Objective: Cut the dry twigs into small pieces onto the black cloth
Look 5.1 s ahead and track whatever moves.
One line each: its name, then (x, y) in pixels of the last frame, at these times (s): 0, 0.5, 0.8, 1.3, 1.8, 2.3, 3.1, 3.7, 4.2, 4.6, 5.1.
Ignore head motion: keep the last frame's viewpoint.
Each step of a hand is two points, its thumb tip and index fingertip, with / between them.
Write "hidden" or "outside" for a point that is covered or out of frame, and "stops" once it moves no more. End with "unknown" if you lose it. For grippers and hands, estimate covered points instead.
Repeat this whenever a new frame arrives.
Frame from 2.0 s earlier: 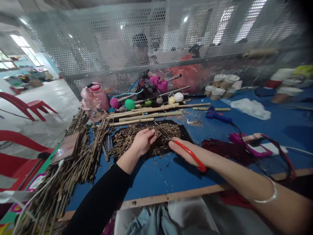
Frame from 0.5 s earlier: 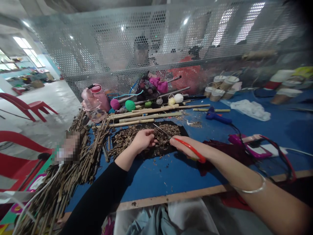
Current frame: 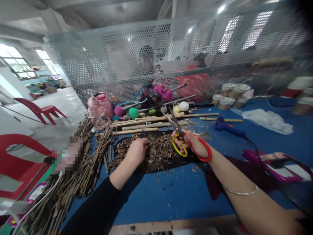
scissors with red and yellow handles: (182, 134) (186, 138) (188, 139) (187, 139) (191, 134) (189, 136) (189, 136) (185, 136) stops
left hand: (147, 146)/(150, 141) (154, 137)/(155, 139) (153, 138)/(156, 135) (160, 139)/(161, 140) (139, 145)/(139, 142) (143, 150)/(143, 147) unknown
right hand: (188, 131)/(172, 135) (190, 134)/(176, 139) (192, 134)/(177, 140) (189, 135)/(177, 139) (195, 130)/(182, 135) (191, 134)/(180, 136) (192, 135)/(180, 137) (187, 137)/(176, 138) (191, 135)/(180, 137) (191, 135)/(178, 137) (189, 136)/(177, 138)

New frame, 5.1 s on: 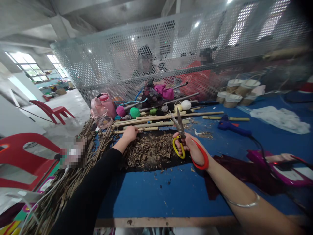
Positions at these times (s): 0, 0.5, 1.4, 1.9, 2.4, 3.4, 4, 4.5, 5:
scissors with red and yellow handles: (183, 136) (181, 138) (182, 139) (196, 130) (191, 132) hidden (189, 134) stops
left hand: (137, 131)/(137, 132) (135, 132)/(130, 134) (143, 150)/(141, 140) (168, 153)/(164, 139) (171, 156)/(166, 148) (132, 148)/(132, 144) (131, 146)/(130, 134) (130, 146)/(133, 141) (130, 143)/(131, 142)
right hand: (185, 136)/(174, 137) (183, 137)/(173, 139) (185, 135)/(174, 138) (193, 129)/(188, 130) (186, 133)/(182, 132) unknown

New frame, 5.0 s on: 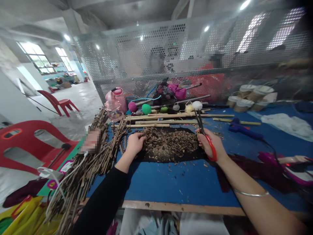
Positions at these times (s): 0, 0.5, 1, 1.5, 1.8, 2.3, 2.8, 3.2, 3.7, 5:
scissors with red and yellow handles: (203, 133) (202, 134) (203, 134) (194, 139) (196, 148) (186, 154) (184, 155) (188, 154) (204, 151) (191, 157)
small bunch of dry twig bits: hidden hidden hidden hidden (164, 129) (172, 144) (171, 144) (169, 143) hidden (176, 145)
right hand: (197, 135)/(195, 132) (196, 135)/(194, 132) (196, 136)/(194, 132) (188, 140)/(186, 138) (187, 153)/(188, 145) (176, 158)/(181, 149) (174, 159)/(183, 155) (179, 156)/(189, 160) (197, 152)/(199, 156) (184, 163)/(186, 152)

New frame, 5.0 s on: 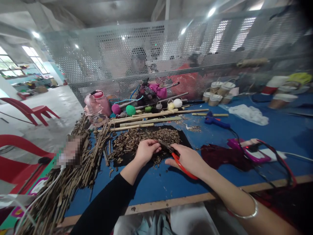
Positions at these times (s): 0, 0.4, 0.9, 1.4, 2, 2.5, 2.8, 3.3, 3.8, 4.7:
scissors with red and yellow handles: (173, 153) (173, 153) (172, 153) (173, 153) (172, 154) (172, 154) (171, 154) (169, 155) (175, 152) (168, 137)
left hand: (162, 144)/(161, 144) (159, 143)/(158, 142) (158, 142)/(157, 141) (157, 142)/(154, 139) (157, 142)/(153, 141) (157, 142)/(150, 142) (155, 142)/(150, 141) (156, 142)/(152, 141) (156, 166)/(156, 163) (159, 146)/(158, 145)
right hand: (167, 160)/(169, 149) (167, 156)/(173, 157) (164, 160)/(168, 150) (166, 157)/(172, 155) (165, 157)/(169, 154) (165, 158)/(172, 159) (164, 161)/(167, 150) (163, 157)/(168, 155) (168, 157)/(171, 151) (159, 142)/(159, 134)

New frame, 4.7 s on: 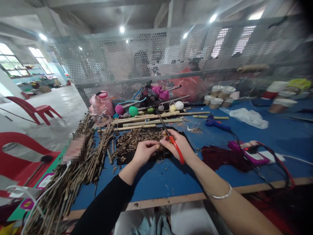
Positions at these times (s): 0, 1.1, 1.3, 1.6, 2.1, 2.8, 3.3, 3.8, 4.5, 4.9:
scissors with red and yellow handles: (170, 137) (171, 121) (171, 122) (172, 129) (177, 145) (173, 151) (173, 153) stops
right hand: (162, 142)/(162, 134) (164, 122)/(163, 121) (168, 119)/(164, 123) (168, 128)/(163, 129) (176, 140)/(172, 152) (166, 150)/(172, 162) (165, 153)/(174, 164) (166, 155)/(178, 164) stops

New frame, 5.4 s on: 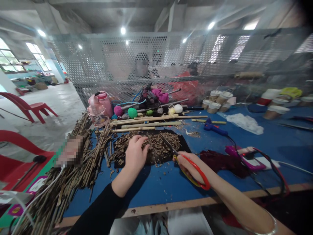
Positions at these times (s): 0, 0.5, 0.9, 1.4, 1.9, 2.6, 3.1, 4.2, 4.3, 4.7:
scissors with red and yellow handles: (179, 155) (181, 140) (176, 134) (175, 136) (175, 137) (173, 138) (173, 138) (172, 139) (172, 139) (164, 135)
left hand: (149, 145)/(150, 139) (119, 153)/(119, 149) (115, 132)/(115, 132) (116, 134)/(116, 135) (115, 139)/(115, 135) (110, 156)/(110, 158) (123, 161)/(122, 160) (136, 135)/(136, 136) (140, 134)/(139, 134) (155, 139)/(155, 137)
right hand: (175, 155)/(180, 165) (182, 137)/(174, 144) (177, 131)/(168, 137) (176, 134)/(168, 138) (176, 135)/(168, 140) (173, 138)/(167, 142) (174, 138)/(167, 141) (171, 139)/(167, 143) (169, 139)/(166, 143) (153, 138)/(158, 138)

